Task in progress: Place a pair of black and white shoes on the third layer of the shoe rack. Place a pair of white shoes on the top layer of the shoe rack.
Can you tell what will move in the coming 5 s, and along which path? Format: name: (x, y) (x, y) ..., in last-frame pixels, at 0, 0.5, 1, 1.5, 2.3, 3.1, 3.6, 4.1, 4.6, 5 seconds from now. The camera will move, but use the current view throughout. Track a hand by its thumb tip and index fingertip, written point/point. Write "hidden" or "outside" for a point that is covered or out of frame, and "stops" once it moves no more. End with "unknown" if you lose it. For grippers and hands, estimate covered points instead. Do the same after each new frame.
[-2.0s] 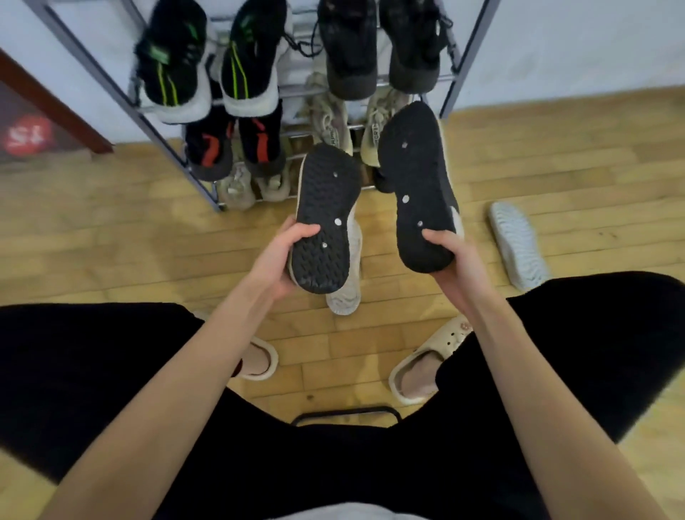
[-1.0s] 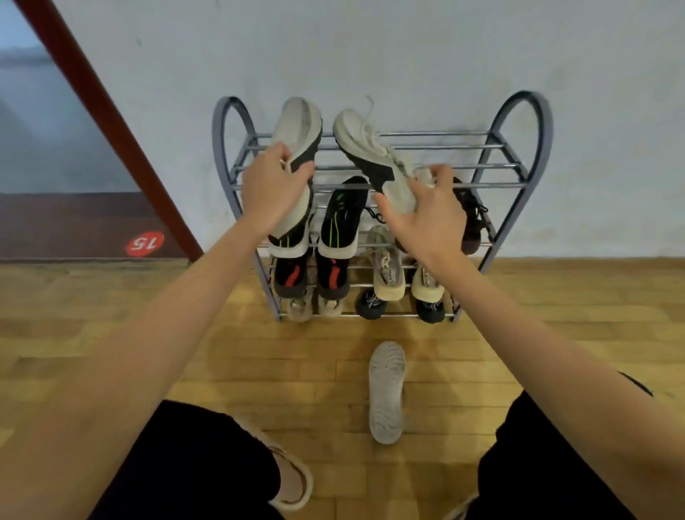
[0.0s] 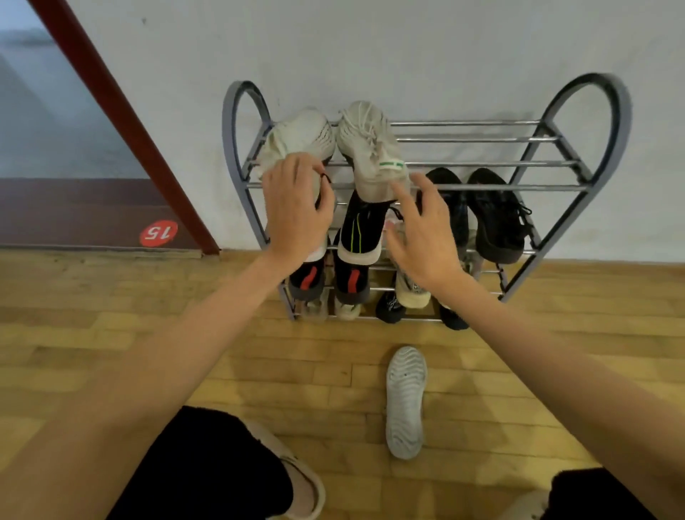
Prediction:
all-white sneaker: (406, 402) (406, 402) (410, 392) (514, 395) (520, 390) (455, 362) (511, 237) (530, 136) (534, 141) (563, 137)
all-white sneaker: (604, 411) (604, 411) (604, 411) (604, 411) (581, 403) (530, 359) (572, 203) (578, 144) (564, 165) (571, 162)
left hand: (320, 177)/(319, 173) (402, 359)/(389, 337) (435, 421)/(392, 407) (523, 426)/(479, 398) (516, 430)/(474, 390) (453, 398)/(406, 360) (431, 230)/(433, 226) (461, 130)/(477, 142) (450, 151)/(472, 160) (498, 202)/(442, 173)
right hand: (391, 219)/(397, 181) (460, 386)/(463, 364) (475, 421)/(477, 402) (574, 439)/(584, 422) (545, 424)/(586, 443) (502, 406)/(545, 388) (588, 252)/(548, 252) (595, 138)/(556, 151) (599, 154)/(581, 176) (534, 205)/(601, 171)

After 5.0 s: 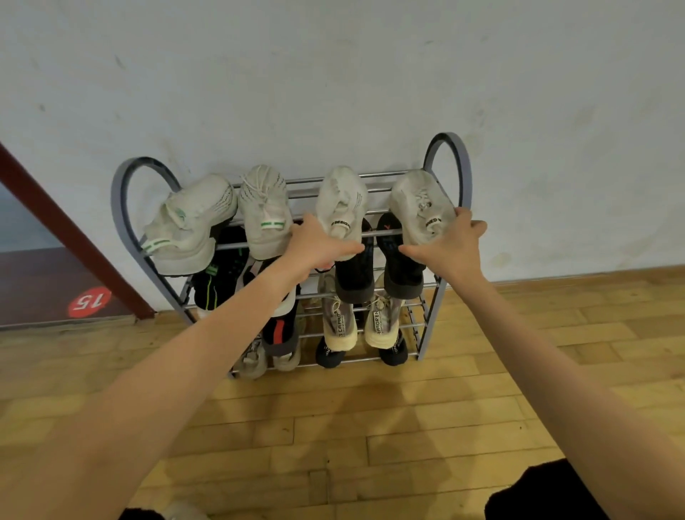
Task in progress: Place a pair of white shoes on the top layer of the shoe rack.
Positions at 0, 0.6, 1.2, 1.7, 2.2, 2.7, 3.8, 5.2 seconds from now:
white sneaker with green heel tab and black sole: (189, 223) (189, 223) (189, 223) (189, 223) (189, 223) (189, 223) (197, 215) (234, 202)
white sneaker with green heel tab and black sole: (265, 209) (265, 209) (265, 209) (265, 209) (265, 209) (265, 209) (262, 205) (175, 192)
all-white sneaker: (341, 204) (397, 171) (425, 176) (425, 176) (417, 180) (422, 181) (409, 188) (409, 188)
all-white sneaker: (422, 207) (445, 151) (411, 146) (365, 180) (372, 182) (366, 189) stops
left hand: (368, 246)/(328, 223) (396, 218)/(360, 195) (351, 208)/(355, 196) (329, 190)/(334, 176) (397, 217)/(376, 198) (386, 227)/(368, 218) (208, 272)/(180, 241) (94, 215)/(96, 209)
right hand: (399, 246)/(452, 212) (446, 173)/(480, 158) (407, 165)/(435, 151) (348, 201)/(389, 181) (403, 241)/(407, 203) (414, 224)/(416, 199) (251, 263)/(260, 218) (133, 221)/(163, 188)

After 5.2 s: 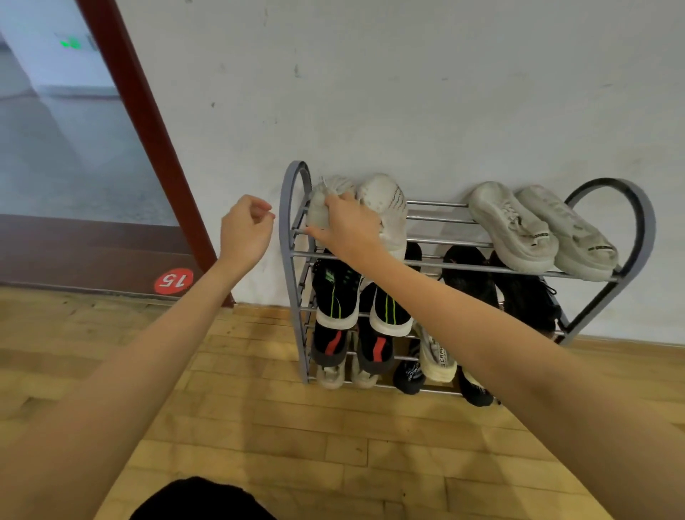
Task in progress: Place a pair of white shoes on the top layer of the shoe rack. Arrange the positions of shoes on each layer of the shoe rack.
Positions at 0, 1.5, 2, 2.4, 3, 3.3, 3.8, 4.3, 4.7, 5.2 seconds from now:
white sneaker with green heel tab and black sole: (329, 201) (326, 226) stops
black sneaker with green stripes: (336, 292) (336, 287) (347, 291) (367, 295) (370, 293) (364, 286) (375, 282) stops
black sneaker with green stripes: (392, 309) (395, 287) (417, 303) (413, 296) (325, 297) (321, 294) (322, 289) (330, 285) stops
left hand: (268, 213)/(269, 208) (359, 318)/(319, 288) (350, 312)/(339, 312) (365, 314)/(355, 314) (316, 319)/(318, 324) (307, 314)/(312, 318) (307, 304)/(312, 305) (311, 291)/(322, 295) (316, 298)/(323, 304) (420, 324)/(414, 315)
right hand: (304, 225)/(330, 197) (381, 306)/(414, 308) (435, 327)/(429, 325) (439, 323)/(432, 319) (354, 307)/(343, 314) (347, 318)/(375, 281) (350, 300)/(369, 291) (356, 314)/(367, 291) (359, 320)/(369, 293) (492, 343)/(491, 319)

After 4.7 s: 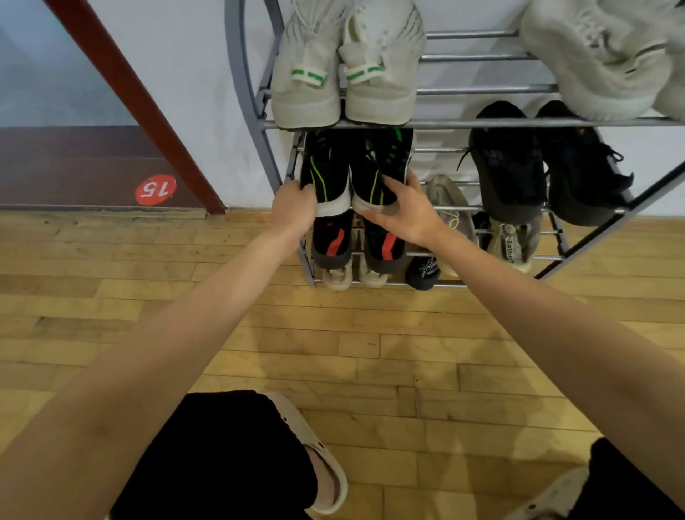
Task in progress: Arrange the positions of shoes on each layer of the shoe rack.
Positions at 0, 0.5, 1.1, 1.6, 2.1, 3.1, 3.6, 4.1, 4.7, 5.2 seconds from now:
beige sneaker with lettered tongue: (449, 209) (449, 209) (449, 209) (449, 209) (468, 230) (495, 247) (488, 214) (510, 242) (521, 236) (531, 232)
beige sneaker with lettered tongue: (514, 242) (514, 242) (514, 242) (514, 242) (518, 242) (548, 251) (513, 254) (452, 244) (466, 231) (488, 234)
left hand: (306, 187)/(317, 195) (443, 210)/(435, 199) (516, 191)/(497, 192) (525, 184)/(512, 187) (479, 238)/(472, 252) (489, 263)/(477, 263) (469, 259)/(477, 276) (453, 260)/(449, 263) (461, 248)/(465, 252) (481, 238)/(488, 243)
right hand: (363, 211)/(376, 177) (538, 227)/(539, 197) (607, 190)/(609, 212) (616, 189)/(614, 203) (519, 259)/(527, 264) (572, 263)/(565, 266) (543, 263)/(532, 266) (502, 257)/(493, 270) (500, 261)/(535, 234) (514, 256)/(541, 228)

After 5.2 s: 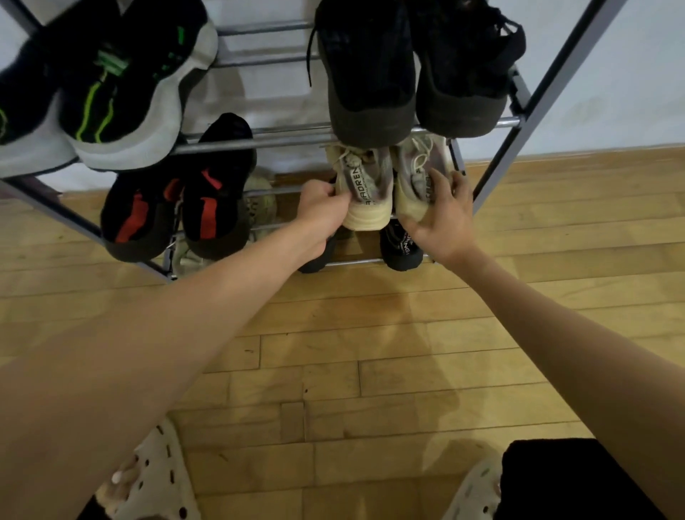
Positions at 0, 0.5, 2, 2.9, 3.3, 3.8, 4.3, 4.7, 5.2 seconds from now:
beige sneaker with lettered tongue: (363, 187) (363, 187) (359, 173) stops
black sneaker with red heel stripe: (141, 212) (141, 212) (167, 215) (190, 204) (200, 201) stops
black sneaker with red heel stripe: (218, 190) (218, 190) (224, 221) (99, 216) (122, 214) (131, 209) (118, 209) (126, 217) (126, 217)
black sneaker with white lettering: (319, 255) (319, 255) (319, 255) (319, 255) (319, 255) (319, 255) (319, 255) (319, 255) (325, 223)
left hand: (349, 192)/(359, 199) (341, 190)/(349, 197) (154, 243)/(177, 260) (88, 246)/(88, 248) (102, 243)/(112, 234) (97, 228)/(113, 246) (93, 246)/(116, 258) (276, 294)/(269, 260) (309, 249)/(295, 256)
right hand: (398, 214)/(431, 169) (408, 248)/(446, 201) (259, 244)/(266, 239) (198, 232)/(208, 238) (208, 218)/(221, 219) (182, 222)/(215, 207) (194, 245)/(226, 214) (349, 308)/(355, 273) (404, 246)/(422, 253)

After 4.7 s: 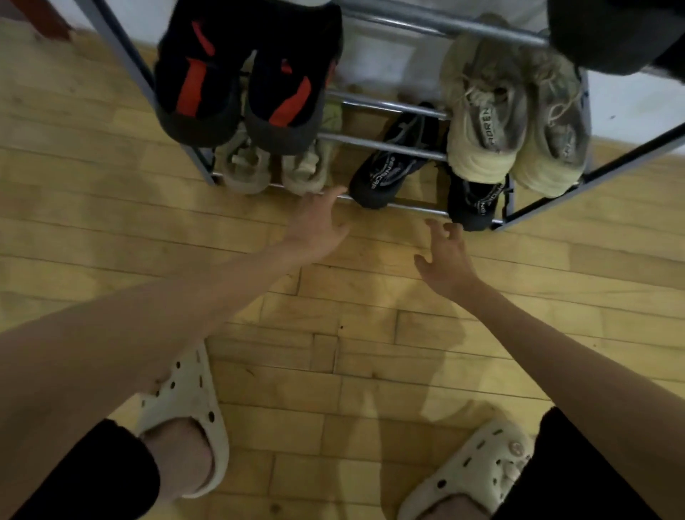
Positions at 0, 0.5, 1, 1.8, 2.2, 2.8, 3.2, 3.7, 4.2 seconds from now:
black sneaker with white lettering: (394, 159) (400, 156) (419, 204) (428, 204) (428, 204) (465, 216) (482, 199) stops
black sneaker with white lettering: (474, 202) (476, 202) (481, 225) (366, 205) (363, 205) (394, 192) (423, 178) (436, 194) (432, 193)
left hand: (347, 223)/(344, 183) (381, 182)/(357, 185) (417, 233)/(399, 235) (379, 237)/(366, 216) (353, 236)/(337, 211) (384, 225)/(378, 208) (414, 203)/(404, 187) (426, 200)/(422, 183) (422, 195)/(417, 180)
right hand: (416, 257)/(428, 221) (478, 205)/(489, 217) (487, 248)/(478, 251) (386, 242)/(394, 241) (419, 247)/(459, 236) (453, 228)/(466, 221) (468, 200)/(491, 195) (471, 211)/(501, 201) (471, 211)/(502, 201)

